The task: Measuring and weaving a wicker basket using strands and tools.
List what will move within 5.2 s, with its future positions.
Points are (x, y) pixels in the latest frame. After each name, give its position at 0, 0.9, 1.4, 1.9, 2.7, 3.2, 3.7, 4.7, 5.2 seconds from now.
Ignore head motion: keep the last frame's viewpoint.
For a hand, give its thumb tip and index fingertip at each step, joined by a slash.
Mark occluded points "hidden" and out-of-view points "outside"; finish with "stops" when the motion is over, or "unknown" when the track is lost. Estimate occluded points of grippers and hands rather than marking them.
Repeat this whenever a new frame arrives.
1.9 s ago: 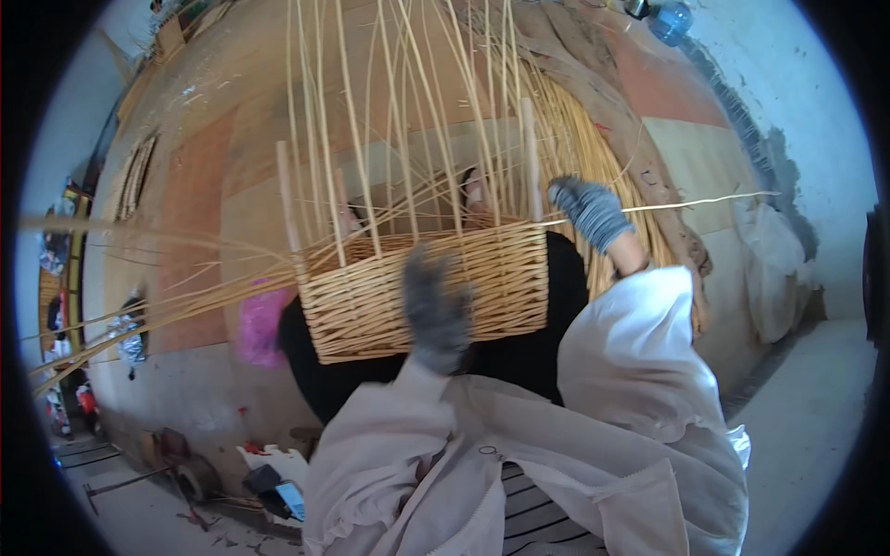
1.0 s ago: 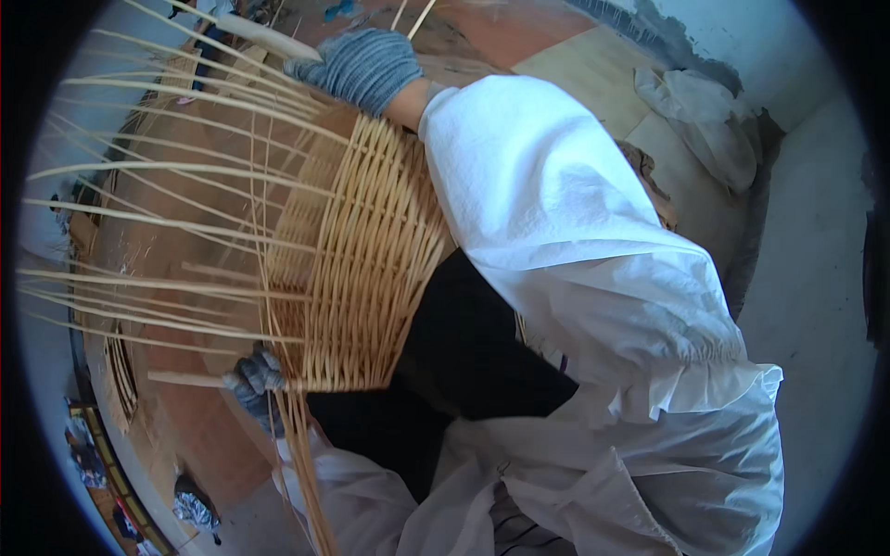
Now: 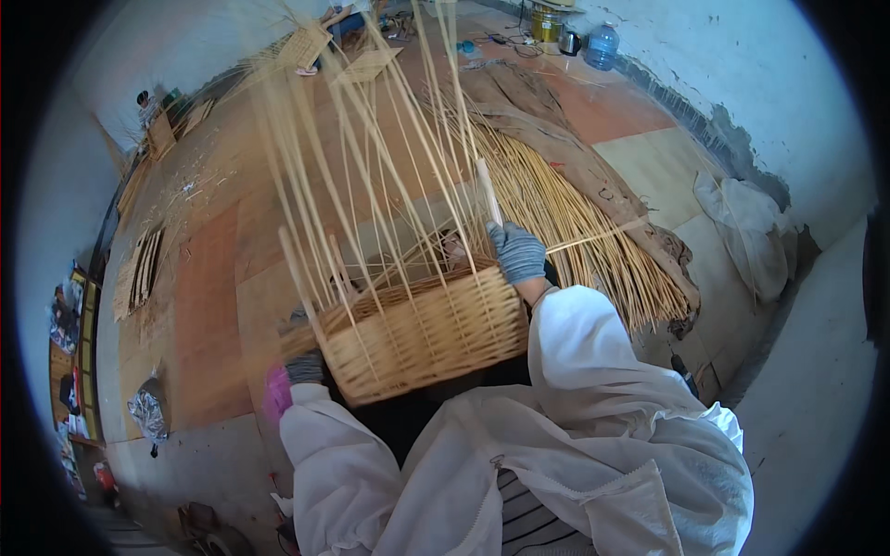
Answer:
unfinished wicker basket: (421, 331) (405, 310) (402, 322) (411, 318) (416, 316) (414, 317) (411, 321) (404, 329) (411, 322)
left hand: (289, 317)/(309, 308) (329, 326)/(332, 313) (334, 319)/(328, 310) (343, 317)/(339, 320) (424, 303)/(395, 289) (473, 290)/(441, 252) (478, 284)/(449, 258) (341, 345)/(325, 339) (372, 334)/(358, 306)
right hand: (484, 223)/(498, 230) (275, 344)/(270, 341) (399, 283)/(399, 279) (394, 250)/(393, 241) (477, 232)/(474, 223) (475, 240)/(469, 224) (533, 223)/(535, 223) (339, 289)/(337, 287) (399, 313)/(387, 304)

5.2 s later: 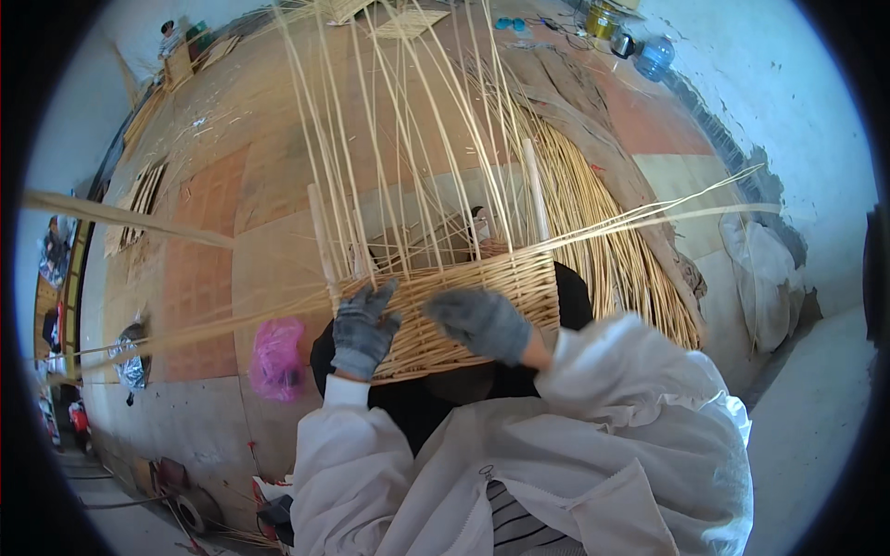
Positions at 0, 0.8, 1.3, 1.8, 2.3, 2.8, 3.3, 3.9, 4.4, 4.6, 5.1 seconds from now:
unfinished wicker basket: (445, 311) (458, 307) (460, 308) (465, 302) (458, 304) (457, 309) (454, 308) (503, 301) (465, 306) (458, 287) (445, 299)
left hand: (398, 317)/(388, 283) (455, 294)/(435, 258) (491, 282)/(464, 258) (541, 260)/(517, 223) (573, 266)/(545, 237) (622, 246)/(619, 248) (500, 252)/(506, 255) (564, 139)/(550, 132) (362, 304)/(344, 293) (344, 310)/(340, 295) (363, 293)/(354, 287)
right hand: (443, 307)/(429, 293) (521, 230)/(519, 236) (582, 236)/(580, 229) (580, 225)/(583, 214) (630, 231)/(622, 222) (536, 226)/(537, 224) (535, 237)/(535, 232) (537, 234)/(546, 231) (411, 306)/(397, 299) (305, 318)/(311, 312) (301, 295)/(323, 283)

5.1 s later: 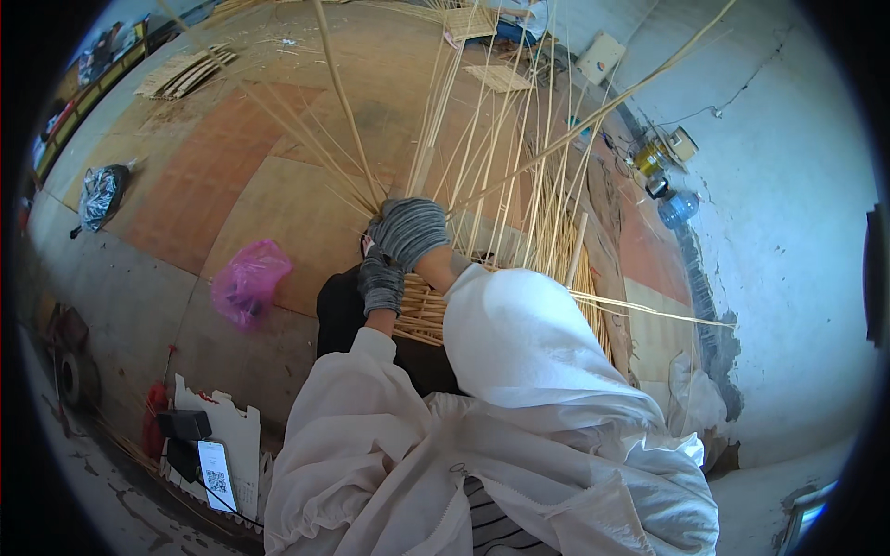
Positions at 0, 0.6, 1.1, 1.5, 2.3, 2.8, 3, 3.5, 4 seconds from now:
unfinished wicker basket: (459, 299) (459, 305) (454, 314) (479, 302) (494, 301) (472, 305) (477, 304) (467, 304) (469, 304)
left hand: (392, 259)/(385, 251) (411, 249)/(399, 237) (394, 260)/(379, 252) (444, 300)/(434, 263) (507, 287)/(493, 258) (531, 310)/(515, 279) (530, 308)/(524, 274) (390, 272)/(375, 251) (399, 268)/(391, 251)
right hand: (374, 219)/(392, 223) (480, 256)/(478, 253) (496, 219)/(497, 208) (523, 260)/(516, 254) (566, 282)/(564, 275) (576, 276)/(579, 266) (583, 292)/(592, 283) (404, 246)/(411, 244) (419, 245)/(417, 248)

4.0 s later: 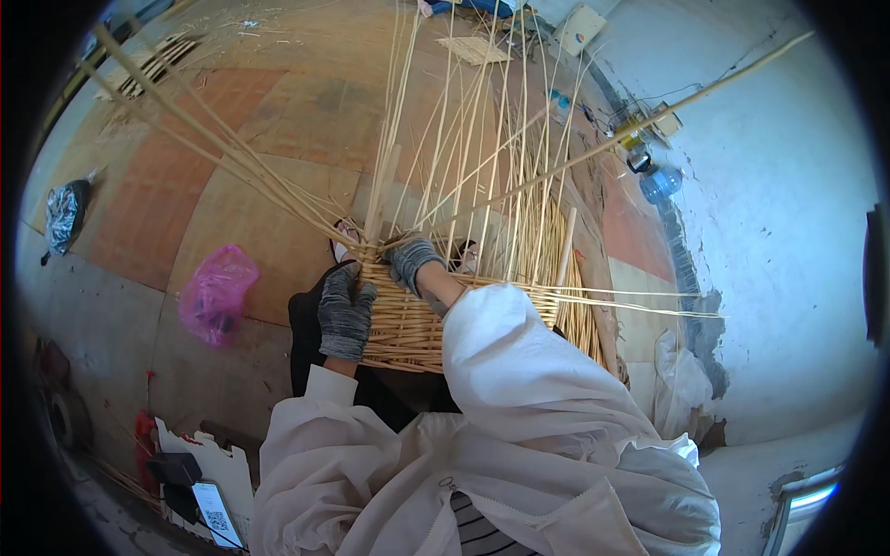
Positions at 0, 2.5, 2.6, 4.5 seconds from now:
left hand: (366, 288)/(355, 269) (345, 274)/(337, 260) (346, 276)/(336, 262) (467, 304)/(448, 271)
right hand: (386, 255)/(384, 257) (324, 261)/(323, 247) (318, 259)/(317, 244) (534, 240)/(536, 233)

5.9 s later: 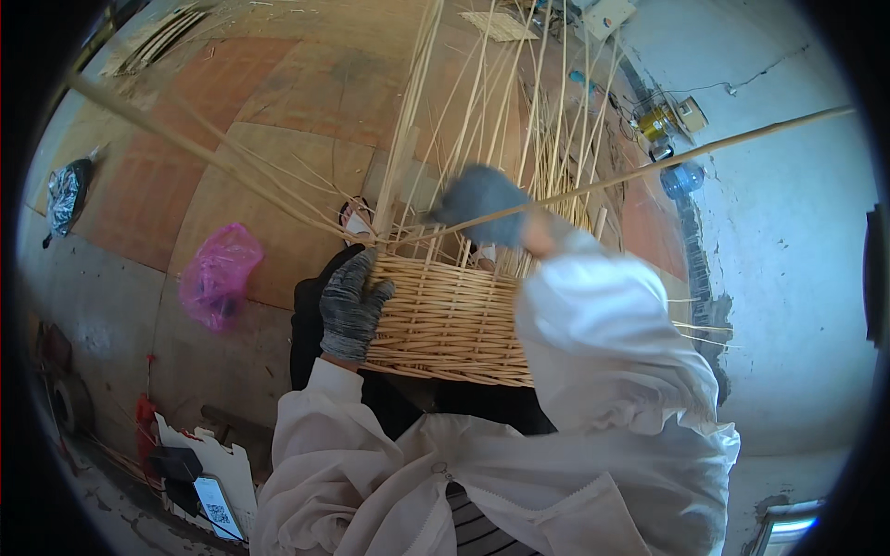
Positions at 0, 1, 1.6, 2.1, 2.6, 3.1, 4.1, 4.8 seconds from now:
unfinished wicker basket: (456, 320) (511, 311) (533, 313) (502, 307) (546, 314) (552, 310) (547, 310) (542, 308)
left hand: (389, 285)/(376, 254) (514, 276)/(486, 246) (523, 239)/(512, 214) (532, 259)/(528, 210) (607, 241)/(607, 213) (614, 334)/(617, 289) (623, 307)/(622, 302) (611, 283)/(620, 264)
right hand: (444, 236)/(431, 229) (580, 213)/(582, 194) (605, 275)/(597, 265) (613, 227)/(618, 211) (655, 303)/(652, 289) (634, 237)/(649, 221) (636, 303)/(631, 290) (600, 306)/(611, 303)

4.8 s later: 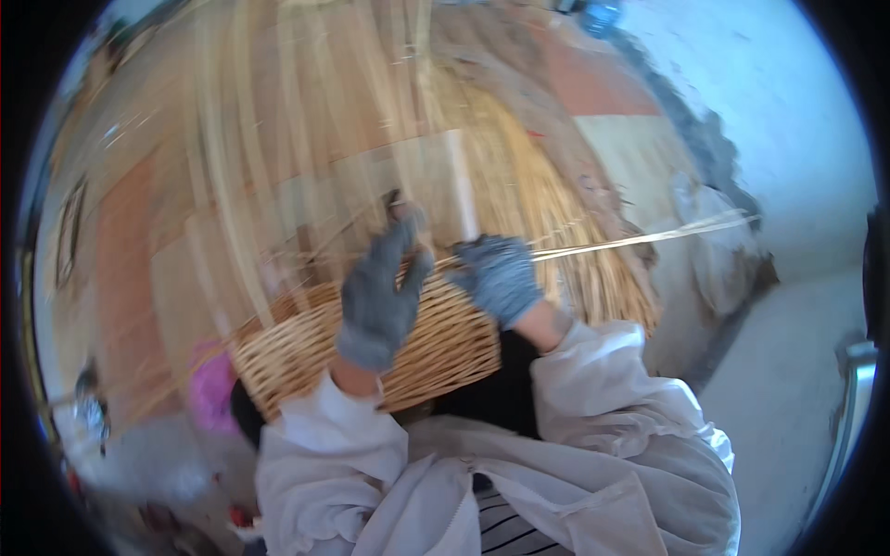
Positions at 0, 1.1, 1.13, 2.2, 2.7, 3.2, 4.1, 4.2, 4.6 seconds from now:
unfinished wicker basket: (367, 339) (371, 340) (368, 343) (361, 353) (363, 345) (330, 366) (353, 354) (368, 341) (349, 360)
left hand: (420, 257)/(413, 230) (262, 340)/(247, 329) (261, 342)/(247, 331) (403, 302)/(371, 259) (438, 298)/(412, 264) (264, 357)/(237, 336) (268, 299)/(258, 293) (283, 288)/(268, 280) (265, 283)/(227, 267)
right hand: (448, 275)/(467, 255) (252, 343)/(251, 330) (266, 329)/(264, 322) (448, 253)/(453, 224) (537, 227)/(556, 202) (260, 328)/(264, 321) (317, 292)/(318, 288) (311, 263)/(311, 234) (388, 259)/(388, 236)

